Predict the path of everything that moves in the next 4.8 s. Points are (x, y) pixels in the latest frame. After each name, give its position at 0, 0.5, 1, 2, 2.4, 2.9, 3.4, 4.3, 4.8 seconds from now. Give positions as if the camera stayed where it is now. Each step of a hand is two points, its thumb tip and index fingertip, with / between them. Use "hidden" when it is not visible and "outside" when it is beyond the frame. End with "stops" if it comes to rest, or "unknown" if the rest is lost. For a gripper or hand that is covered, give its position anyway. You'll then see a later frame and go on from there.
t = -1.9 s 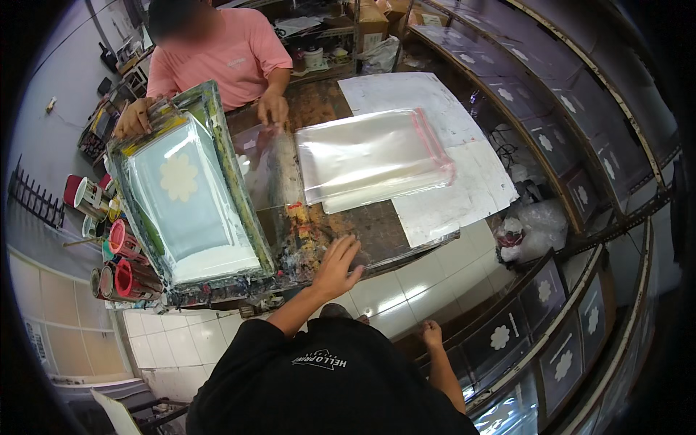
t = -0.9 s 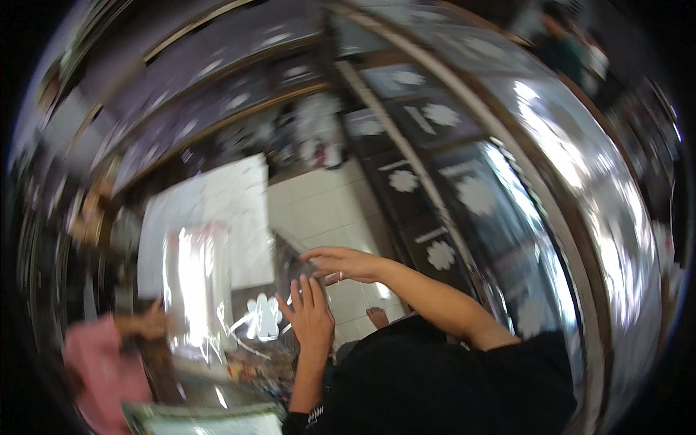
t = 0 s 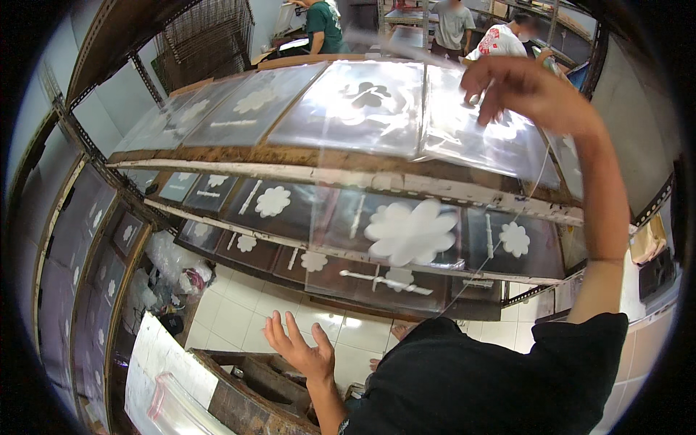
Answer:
clear plastic bag with white flower print: (413, 207) (492, 138) (479, 128) stops
clear plastic bag with white flower print: hidden hidden hidden hidden hidden hidden outside outside (227, 432)
left hand: (314, 325)/(287, 313) (368, 328)/(356, 320) (374, 327)/(363, 321) (369, 334)/(358, 326) (349, 344)/(334, 337) (297, 382)/(279, 385) (281, 402)/(258, 413) (217, 419)/(193, 430) (211, 393)/(193, 390)
right hand: (504, 108)/(469, 91) (501, 87)/(497, 85) (485, 79)/(480, 74) (433, 34)/(429, 31) (152, 212)/(138, 213) (278, 318)/(282, 318) (316, 294)/(317, 294) (313, 298)/(312, 299) (277, 320)/(277, 321)

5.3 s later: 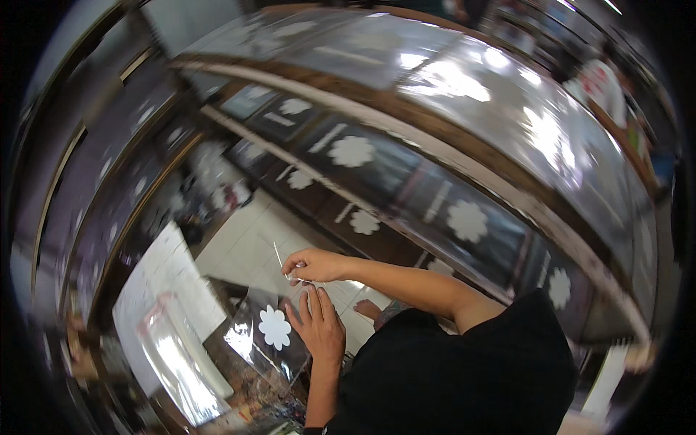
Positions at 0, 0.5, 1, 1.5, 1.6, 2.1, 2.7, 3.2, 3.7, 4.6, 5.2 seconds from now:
clear plastic bag with white flower print: (282, 318) (494, 324) (651, 289) (637, 247) (634, 243) stops
clear plastic bag with white flower print: hidden hidden hidden hidden hidden hidden hidden hidden hidden outside (221, 383)
left hand: (330, 308)/(318, 291) (420, 374)/(409, 354) (444, 332)/(446, 325) (408, 358)/(404, 359) (408, 361)/(403, 363) (418, 348)/(414, 348) (413, 353)/(409, 355) (399, 335)/(393, 330) (330, 355)/(318, 351) (259, 354)/(236, 360) (214, 343)/(199, 340)
right hand: (291, 276)/(285, 274) (555, 324)/(546, 314) unknown

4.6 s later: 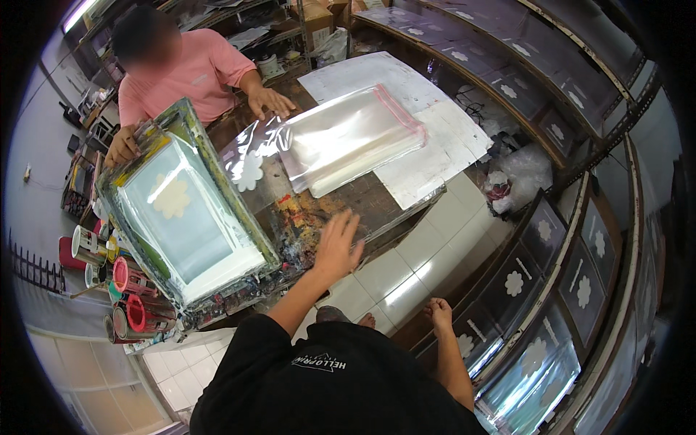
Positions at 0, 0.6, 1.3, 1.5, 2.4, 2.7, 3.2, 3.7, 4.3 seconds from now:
clear plastic bag with white flower print: (259, 159) (326, 186) (372, 358) (363, 390) outside outside outside outside outside
left hand: (361, 243)/(356, 216) (374, 189)/(378, 171) (366, 392)/(390, 392) (337, 419)/(362, 423) (266, 362)/(273, 355) (264, 363)/(265, 357) (268, 363)/(272, 358) (270, 363)/(273, 357) (305, 370)/(312, 363)
right hand: (431, 301)/(430, 300) (412, 322)/(411, 319) (419, 378)/(415, 368) (397, 416)/(397, 405) outside outside outside outside outside

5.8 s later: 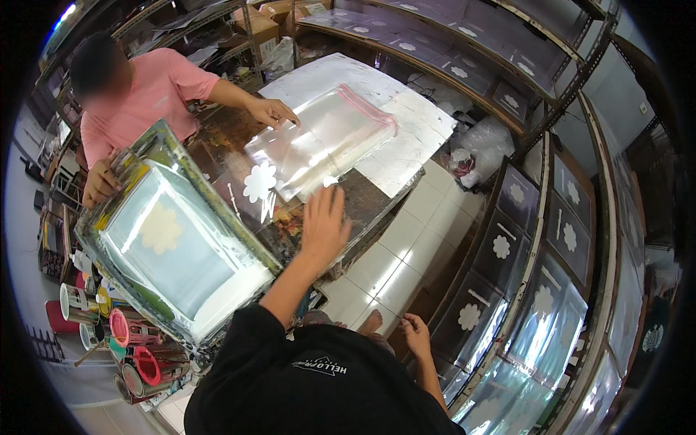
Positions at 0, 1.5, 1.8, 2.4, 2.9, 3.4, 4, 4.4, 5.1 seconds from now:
clear plastic bag with white flower print: (274, 174) outside outside outside outside outside outside stops
left hand: (347, 221)/(339, 191) (388, 390)/(412, 386) (371, 375)/(385, 371) (323, 367)/(331, 361) (320, 361)/(328, 355) (319, 363)/(326, 357) (326, 368)/(332, 361) (313, 366)/(317, 356) (365, 316)/(367, 303)
right hand: (405, 321)/(404, 316) outside outside outside outside outside outside (473, 424)/(480, 419) (408, 347)/(409, 337)

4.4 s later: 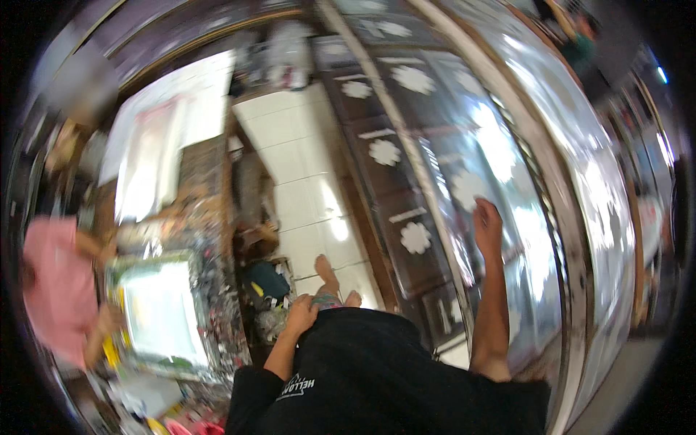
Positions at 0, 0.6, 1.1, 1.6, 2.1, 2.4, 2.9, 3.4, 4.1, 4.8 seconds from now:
clear plastic bag with white flower print: hidden (137, 248) (137, 248) (141, 193) (192, 157) (244, 156) (428, 122) (483, 227) (482, 226) (481, 221)
left hand: (317, 305)/(313, 297) (290, 224)/(282, 214) (257, 203)/(247, 195) (183, 166)/(159, 151) (230, 147)/(226, 128) (289, 162)/(291, 140) (335, 198)/(337, 173) (295, 266)/(292, 258) stops
right hand: (477, 209)/(477, 201) (339, 207)/(333, 201) (327, 198)/(321, 195) (324, 185)/(320, 183) (297, 140)/(288, 139) (285, 117)/(279, 119) (498, 147)/(496, 135) (554, 243)/(560, 234) (547, 248)/(555, 240) (550, 248)/(558, 240)

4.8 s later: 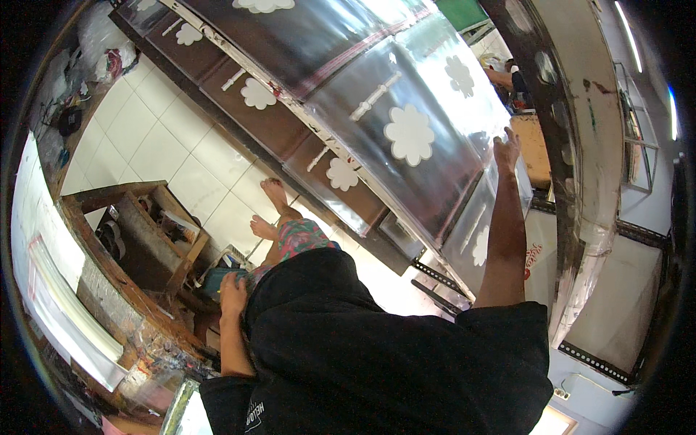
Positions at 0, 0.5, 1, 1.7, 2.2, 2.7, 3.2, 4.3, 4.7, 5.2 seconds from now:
left hand: (242, 280)/(235, 274) (240, 279)/(233, 273) (232, 253)/(222, 244) (170, 283)/(149, 285) (177, 280)/(158, 283) (178, 279)/(162, 284) (174, 288)/(153, 289) (176, 287)/(159, 289) (172, 280)/(158, 284) (165, 283)/(151, 284)
right hand: (499, 136)/(506, 125) (481, 144)/(477, 136) (447, 73)/(444, 62) (192, 208)/(183, 209) (214, 215)/(205, 215) (220, 238)/(213, 235) (232, 245)/(222, 239) (388, 124)/(402, 99) (359, 78)/(354, 58) (207, 234)/(196, 223)

